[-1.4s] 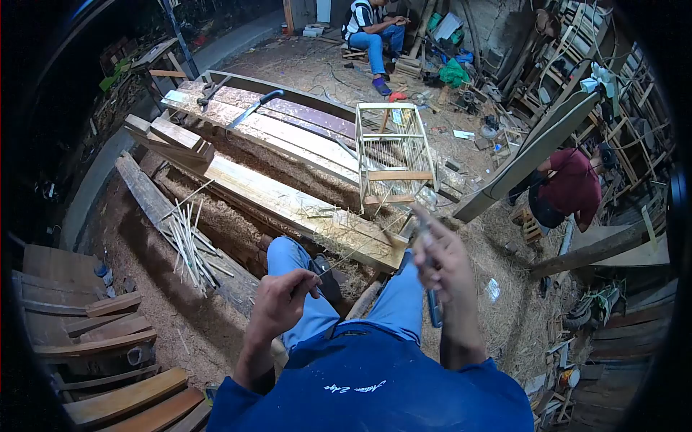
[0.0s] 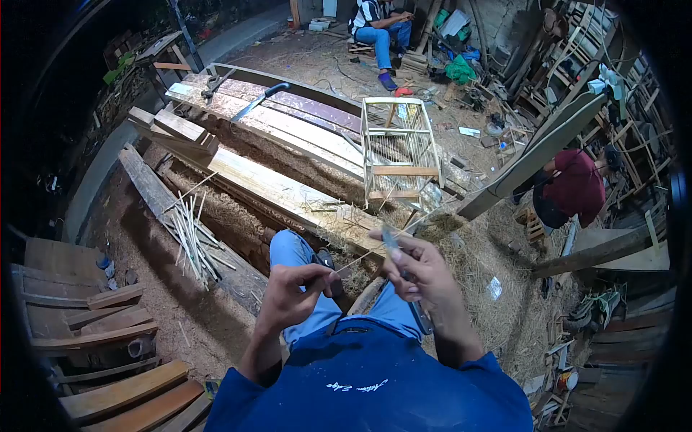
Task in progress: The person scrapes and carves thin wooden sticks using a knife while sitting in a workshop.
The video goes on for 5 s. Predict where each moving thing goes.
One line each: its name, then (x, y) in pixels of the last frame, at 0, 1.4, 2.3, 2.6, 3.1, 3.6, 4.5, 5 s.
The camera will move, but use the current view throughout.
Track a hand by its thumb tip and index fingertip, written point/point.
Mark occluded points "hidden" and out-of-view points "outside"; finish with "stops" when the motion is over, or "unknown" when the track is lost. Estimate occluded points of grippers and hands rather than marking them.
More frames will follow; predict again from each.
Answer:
dark-handled carving knife: (408, 279) (433, 248) (431, 282) (447, 262) (440, 253) (415, 243) (379, 229) (390, 224)
thin wooden stick: (375, 248) (377, 245) (379, 236) (402, 216) (390, 206) (320, 201) (303, 201) (362, 195)
left hand: (328, 278)/(333, 277) (302, 280)/(312, 277) (329, 212)/(329, 200) (367, 183)/(364, 175) (346, 172)/(347, 166) (263, 183)/(263, 178) (251, 183)/(252, 181) (330, 166)/(332, 164)
right hand: (392, 250)/(374, 236) (431, 209)/(421, 209) (426, 252)/(420, 256) (440, 239)/(436, 244) (430, 233)/(428, 240) (380, 211)/(382, 205) (368, 217)/(371, 210) (387, 217)/(386, 212)

